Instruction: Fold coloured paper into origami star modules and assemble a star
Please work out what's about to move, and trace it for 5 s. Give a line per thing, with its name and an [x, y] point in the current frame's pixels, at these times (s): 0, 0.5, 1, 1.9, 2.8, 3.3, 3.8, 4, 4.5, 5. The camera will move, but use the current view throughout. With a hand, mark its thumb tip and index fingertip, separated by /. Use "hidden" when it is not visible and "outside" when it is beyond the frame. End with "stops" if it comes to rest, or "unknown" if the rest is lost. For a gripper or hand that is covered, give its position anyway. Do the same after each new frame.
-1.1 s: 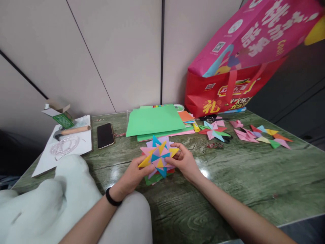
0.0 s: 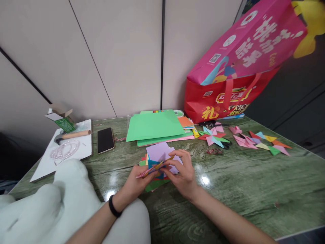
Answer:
multicoloured origami star: [155, 167] [157, 171] [158, 173] [157, 174] [158, 172] stops
left hand: [161, 173]/[160, 179] [159, 175]/[162, 179] [161, 176]/[158, 187] [161, 178]/[150, 190] [162, 177]/[152, 188] [157, 175]/[149, 188] [158, 174]/[158, 184] stops
right hand: [165, 166]/[165, 165] [167, 170]/[164, 171] [167, 172]/[164, 172] [165, 172]/[162, 173] [165, 175]/[162, 172] [163, 172]/[159, 170] [166, 171]/[162, 169] [164, 172]/[160, 171] [164, 176]/[161, 177] [164, 172]/[162, 175]

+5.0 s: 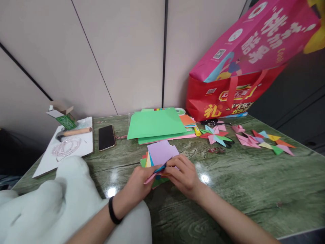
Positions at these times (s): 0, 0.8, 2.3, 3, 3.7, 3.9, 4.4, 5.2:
right hand: [166, 170]/[164, 173] [164, 169]/[161, 169] [163, 172]/[160, 167] [162, 169]/[160, 168] [166, 174]/[160, 175] [166, 175]/[160, 175] [169, 178]/[160, 176] [161, 172]/[158, 168]

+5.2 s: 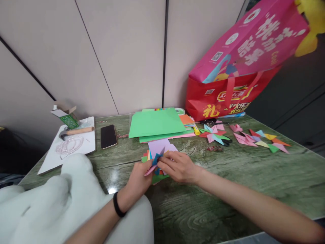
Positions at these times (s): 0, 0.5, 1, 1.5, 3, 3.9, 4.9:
multicoloured origami star: [157, 162] [157, 165] [160, 166] [161, 168] [159, 167] [160, 168] [157, 159]
left hand: [154, 167]/[155, 176] [161, 167]/[155, 176] [161, 166]/[156, 175] [163, 169]/[159, 176] [157, 160]/[153, 172] [157, 159]/[161, 164] [153, 154]/[158, 157]
right hand: [161, 167]/[158, 164] [163, 161]/[162, 161] [161, 159]/[160, 153] [160, 162]/[166, 163] [162, 160]/[162, 160] [164, 158]/[167, 154] [161, 166]/[162, 152]

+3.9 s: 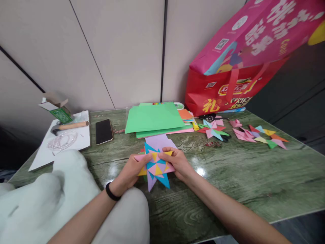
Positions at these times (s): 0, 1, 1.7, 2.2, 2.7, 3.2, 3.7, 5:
multicoloured origami star: [156, 165] [154, 156] [154, 156] [153, 157] [154, 159] [155, 157] [156, 157] [156, 159]
left hand: [154, 157]/[158, 161] [150, 151]/[154, 154] [151, 151]/[154, 156] [150, 151]/[150, 159] [153, 153]/[152, 157] [155, 155]/[153, 166] [152, 152]/[150, 161] [155, 157]/[154, 163]
right hand: [160, 155]/[164, 151] [157, 163]/[159, 148] [158, 164]/[159, 149] [155, 168]/[158, 147] stops

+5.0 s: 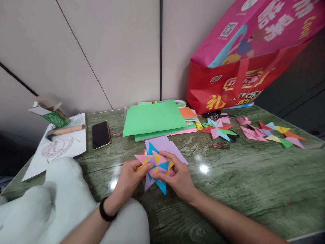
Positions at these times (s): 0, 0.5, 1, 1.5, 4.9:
multicoloured origami star: [156, 167] [158, 165] [155, 168] [157, 172] [163, 151]
left hand: [154, 165]/[153, 170] [149, 159]/[150, 169] [151, 163]/[155, 164] [155, 167]/[153, 169] unknown
right hand: [155, 175]/[159, 154] [156, 174]/[162, 154] [156, 176]/[160, 160] [161, 164]/[162, 166] [173, 151]/[174, 143]

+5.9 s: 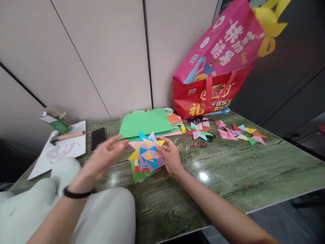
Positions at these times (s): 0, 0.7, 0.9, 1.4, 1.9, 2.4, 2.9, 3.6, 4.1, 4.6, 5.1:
multicoloured origami star: [148, 150] [145, 154] [145, 156] [146, 158] [147, 158] [148, 158] [146, 162] [148, 162] [149, 161] [146, 151] [145, 147]
left hand: [126, 143]/[128, 138] [144, 149]/[146, 153] [144, 150]/[146, 152] [147, 155]/[145, 160] [147, 155]/[147, 159] [147, 155]/[147, 158] [146, 155]/[146, 159] [147, 157]/[149, 159] [148, 156]/[148, 162] [138, 145]/[141, 143] [143, 152]/[145, 150]
right hand: [156, 146]/[160, 139] [150, 153]/[152, 139] [150, 151]/[151, 145] [148, 153]/[149, 152] [149, 152]/[150, 154] [152, 151]/[151, 154] [148, 155]/[146, 155] [150, 153]/[147, 152] [149, 154]/[149, 154] [151, 152]/[151, 148] [149, 156]/[151, 150]

